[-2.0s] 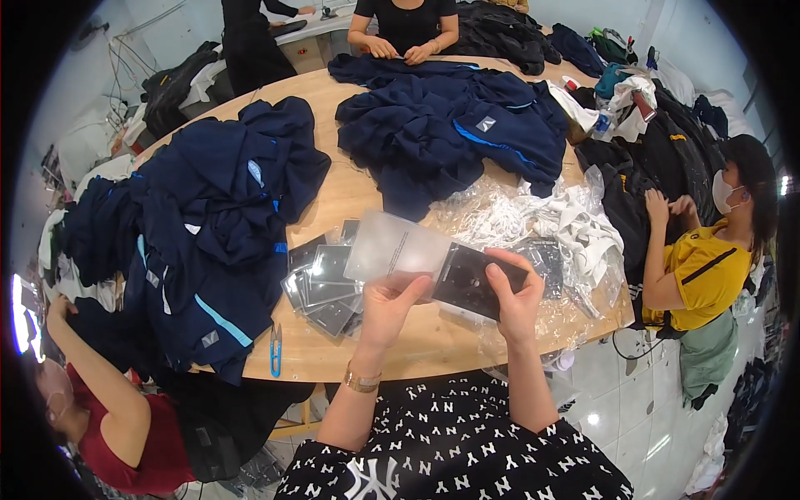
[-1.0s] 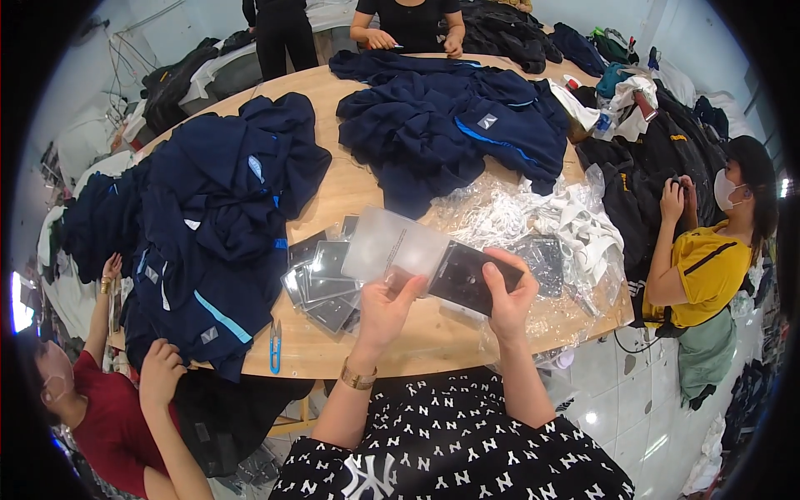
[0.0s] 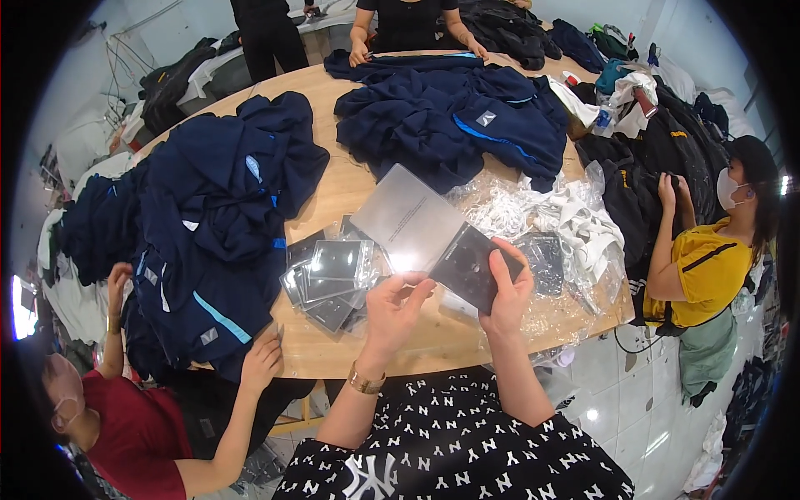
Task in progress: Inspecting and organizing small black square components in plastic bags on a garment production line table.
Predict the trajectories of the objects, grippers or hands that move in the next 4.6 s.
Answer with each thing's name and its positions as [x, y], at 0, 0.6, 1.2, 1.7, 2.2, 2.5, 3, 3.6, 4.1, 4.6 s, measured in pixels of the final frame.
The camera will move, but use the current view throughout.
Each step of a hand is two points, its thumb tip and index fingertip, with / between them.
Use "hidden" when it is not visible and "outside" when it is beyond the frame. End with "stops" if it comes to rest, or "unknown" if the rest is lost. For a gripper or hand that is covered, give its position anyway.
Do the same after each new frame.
black card tag: [475, 269] [475, 273] [463, 281] [456, 279] [461, 265] [465, 255] [469, 256] [467, 278] [462, 274] [456, 280]
clear plastic sleeve: [408, 222] [420, 233] [394, 253] [379, 248] [395, 222] [413, 198] [420, 201] [395, 232] stops
left hand: [426, 284]/[426, 280] [423, 285]/[418, 287] [413, 277]/[412, 253] [413, 253]/[408, 246] [431, 252]/[434, 239] [427, 264]/[437, 268] [441, 281]/[449, 283] [421, 247]/[428, 245] [424, 246]/[436, 239] [409, 239]/[424, 235]
right hand: [494, 255]/[495, 242] [494, 265]/[499, 251] [478, 265]/[479, 253] [471, 261]/[470, 251] [475, 247]/[472, 236] [488, 240]/[488, 229] [504, 243]/[500, 232] [536, 276]/[488, 220] [540, 251]/[505, 224] [518, 260]/[479, 208]

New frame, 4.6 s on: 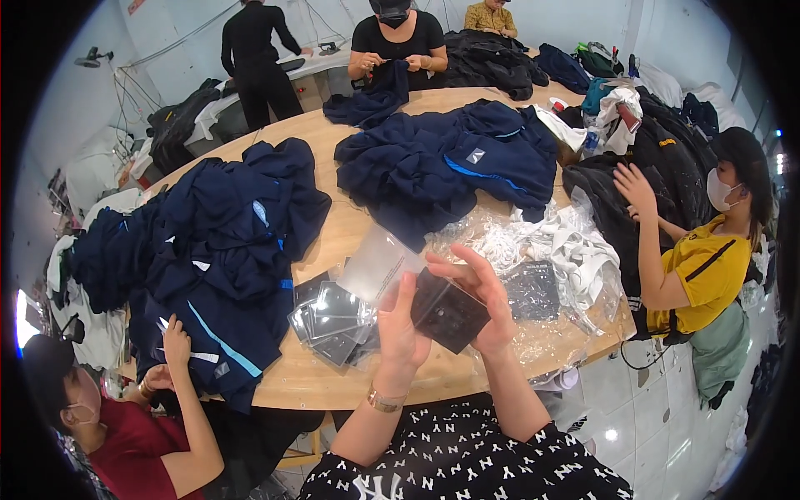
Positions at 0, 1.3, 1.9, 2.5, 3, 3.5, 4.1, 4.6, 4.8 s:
black card tag: [446, 311] [436, 303] [432, 317] [423, 315] [393, 306] [395, 287] [411, 280] [407, 284] [401, 284]
clear plastic sleeve: [388, 271] [401, 280] [395, 290] [389, 294] [361, 282] [365, 263] [388, 257] [384, 259] [381, 256]
left hand: [403, 276]/[417, 272] [427, 288]/[429, 276] [359, 291]/[401, 251] [353, 293]/[412, 256] [324, 274]/[357, 235] [355, 272]/[386, 254] [408, 312]/[404, 304] [394, 314]/[396, 299] [383, 313]/[392, 296]
right hand: [499, 289]/[464, 245] [496, 272]/[479, 235] [437, 319]/[428, 300] [477, 293]/[455, 280] [429, 317]/[426, 329] [425, 313]/[423, 322] [443, 305]/[440, 312] [431, 313]/[427, 317] [422, 315]/[415, 315]

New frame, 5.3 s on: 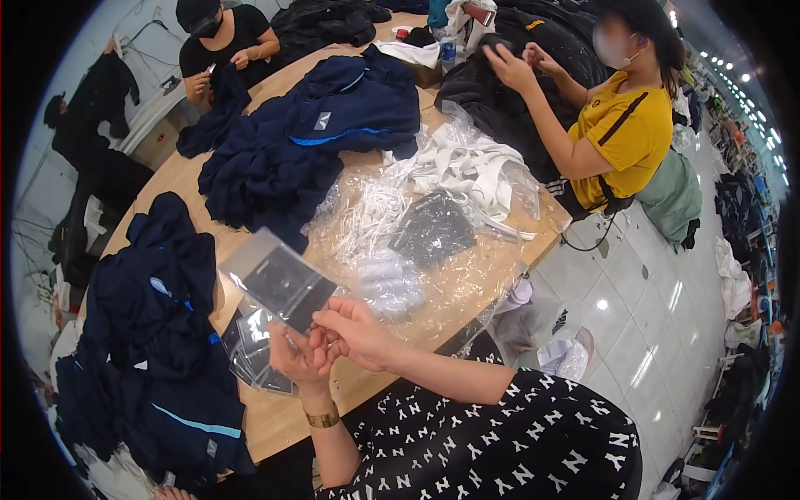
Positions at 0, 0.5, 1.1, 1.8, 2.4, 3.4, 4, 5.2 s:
black card tag: [289, 289] [289, 292] [293, 294] [293, 283] [288, 292] [293, 297] [294, 291] [310, 291]
clear plastic sleeve: [271, 275] [276, 283] [278, 290] [282, 280] [289, 294] [294, 299] [294, 293] [313, 294]
left hand: [291, 324]/[295, 328] [301, 337]/[310, 323] [308, 330]/[324, 317] [309, 324]/[315, 323] [341, 334]/[337, 311] [334, 321]/[338, 316] [336, 327]/[338, 334] [377, 302]/[364, 293]
right hand: [317, 313]/[313, 324] [326, 317]/[321, 275] [333, 316]/[323, 276] [327, 311]/[326, 277] [324, 306]/[334, 242] [337, 290]/[342, 297] [335, 312]/[337, 316] [434, 264]/[421, 242]

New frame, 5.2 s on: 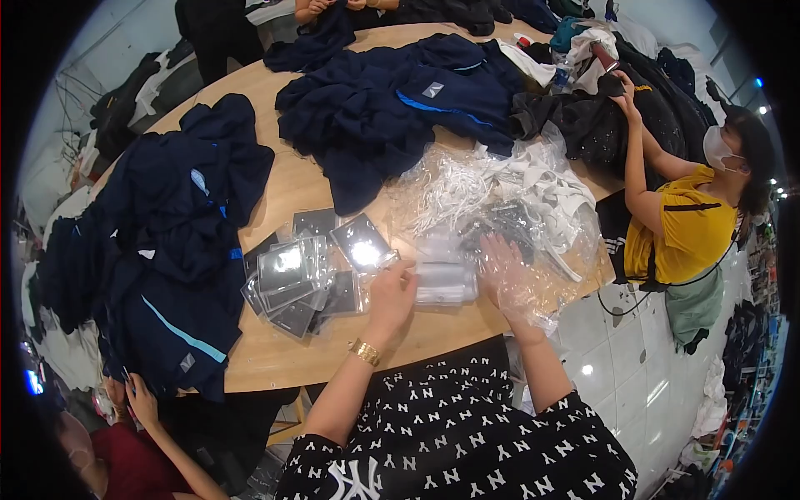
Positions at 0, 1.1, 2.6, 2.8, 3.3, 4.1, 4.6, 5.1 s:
black card tag: [362, 244] [343, 243] [343, 243] [343, 243] [343, 243] [343, 243] [343, 243] hidden
clear plastic sleeve: [365, 247] [345, 246] [345, 246] [345, 246] [345, 246] [345, 246] [345, 246] hidden
black card tag: hidden [387, 261] [399, 310] [398, 256] [395, 252] [366, 237] [401, 230] [378, 277]
clear plastic sleeve: hidden [362, 255] [380, 293] [360, 263] [356, 255] [345, 258] [305, 257] [303, 253]
left hand: [423, 281]/[413, 266] [357, 275]/[340, 278] [390, 293]/[386, 303] [391, 288]/[381, 302] [369, 275]/[348, 264] [327, 261]/[352, 254] [290, 259]/[297, 252] [281, 256]/[290, 250]
right hand: [488, 266]/[486, 241] [397, 271]/[397, 263] [396, 290]/[399, 292] [405, 273]/[407, 274] [398, 271]/[403, 267] [390, 266]/[383, 260] [420, 244]/[426, 210] [395, 266]/[390, 243]

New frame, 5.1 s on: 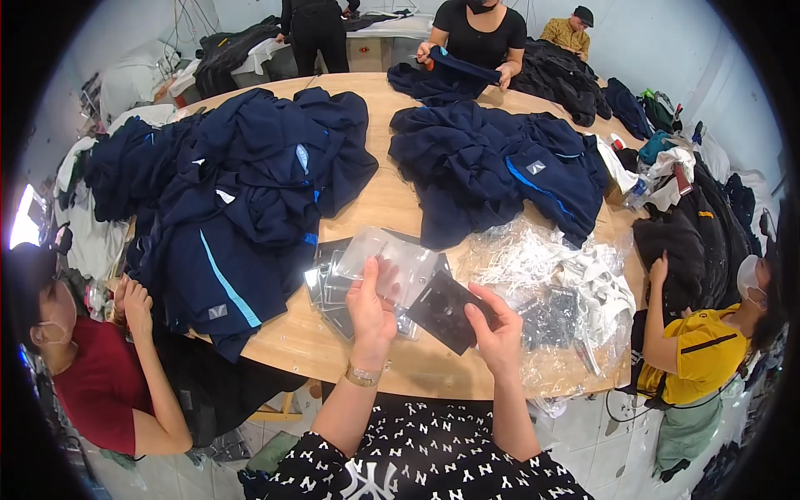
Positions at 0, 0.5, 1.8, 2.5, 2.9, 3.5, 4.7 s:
black card tag: [450, 312] [460, 311] [477, 308] [477, 305] [474, 301] [476, 310] [483, 303]
clear plastic sleeve: [389, 266] [392, 270] [403, 278] [403, 277] [409, 266] [428, 251] [456, 241]
left hand: [369, 261]/[376, 259] [378, 265]/[387, 264] [428, 296]/[432, 309] [426, 299]/[430, 312] [440, 308]/[443, 302] [436, 317]/[440, 317] [433, 287]/[459, 270]
right hand: [469, 308]/[470, 287] [482, 302]/[481, 285] [495, 294]/[507, 268] [483, 298]/[484, 295] [482, 298]/[484, 287] [510, 307]/[505, 286] [525, 302]/[510, 284]

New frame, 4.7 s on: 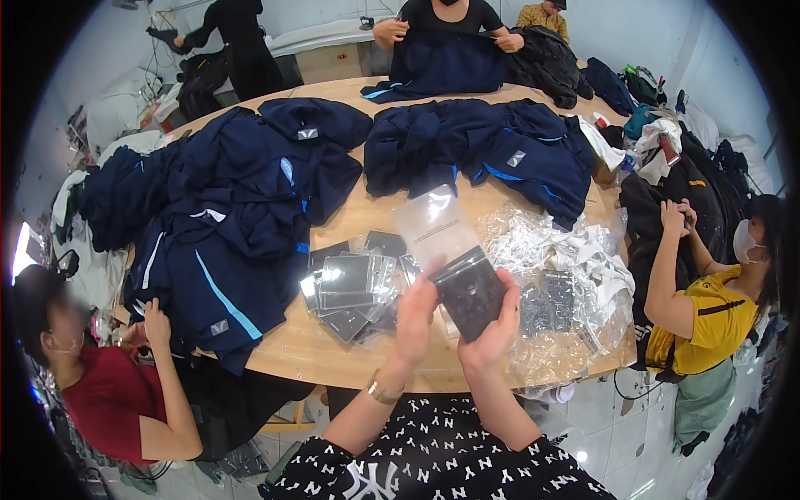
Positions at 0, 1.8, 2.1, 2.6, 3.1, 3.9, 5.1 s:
black card tag: [472, 294] [471, 294] [469, 294] [465, 295] [453, 300] [480, 288] [461, 275]
clear plastic sleeve: [439, 235] [432, 243] [432, 236] [418, 252] [413, 259] [460, 234] [456, 247]
left hand: [420, 282]/[445, 263] [454, 314]/[456, 293] [442, 311]/[448, 292] [429, 297]/[436, 257] [439, 279]/[443, 266] [450, 303]/[451, 303] [429, 297]/[449, 283]
right hand: [515, 289]/[498, 272] [530, 291]/[502, 270] [518, 282]/[493, 284] [510, 279]/[501, 289] [499, 282]/[488, 273] [528, 285]/[511, 261] [459, 318]/[470, 276]

